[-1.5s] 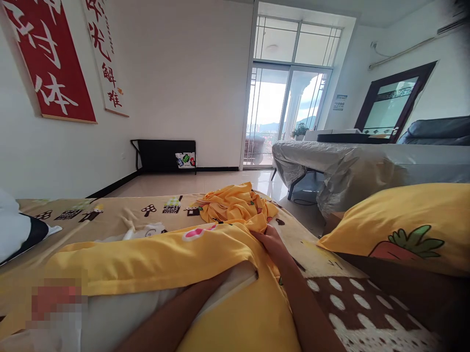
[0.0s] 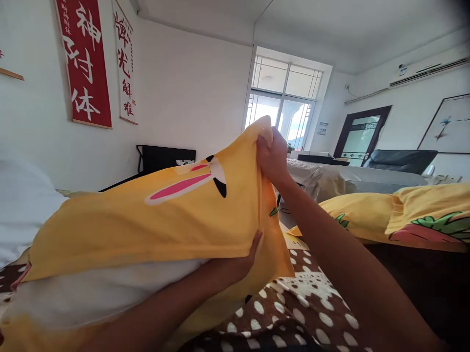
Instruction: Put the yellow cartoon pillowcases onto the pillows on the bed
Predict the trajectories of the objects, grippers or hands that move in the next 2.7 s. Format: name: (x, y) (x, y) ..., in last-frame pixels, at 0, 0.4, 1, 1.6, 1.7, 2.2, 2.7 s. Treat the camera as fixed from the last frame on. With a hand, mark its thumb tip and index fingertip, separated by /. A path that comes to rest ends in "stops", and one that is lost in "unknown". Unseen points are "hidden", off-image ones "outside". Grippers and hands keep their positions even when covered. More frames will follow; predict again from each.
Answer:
yellow cartoon rabbit pillowcase: (176, 227) (202, 211) (185, 234) (169, 232) (171, 232) (173, 238) (182, 238)
white pillow: (117, 288) (104, 275) (149, 304) (124, 285) (132, 281) (141, 295) (147, 294)
left hand: (247, 252)/(258, 238) (219, 226)/(207, 247) (182, 172)/(157, 181) (158, 182)/(136, 184) (181, 162)/(176, 156) unknown
right hand: (259, 135)/(261, 142) (270, 143)/(268, 150) (273, 144)/(279, 153) (256, 146)/(262, 159) (250, 143)/(255, 155) (243, 229)/(242, 224) (253, 276)/(256, 282)

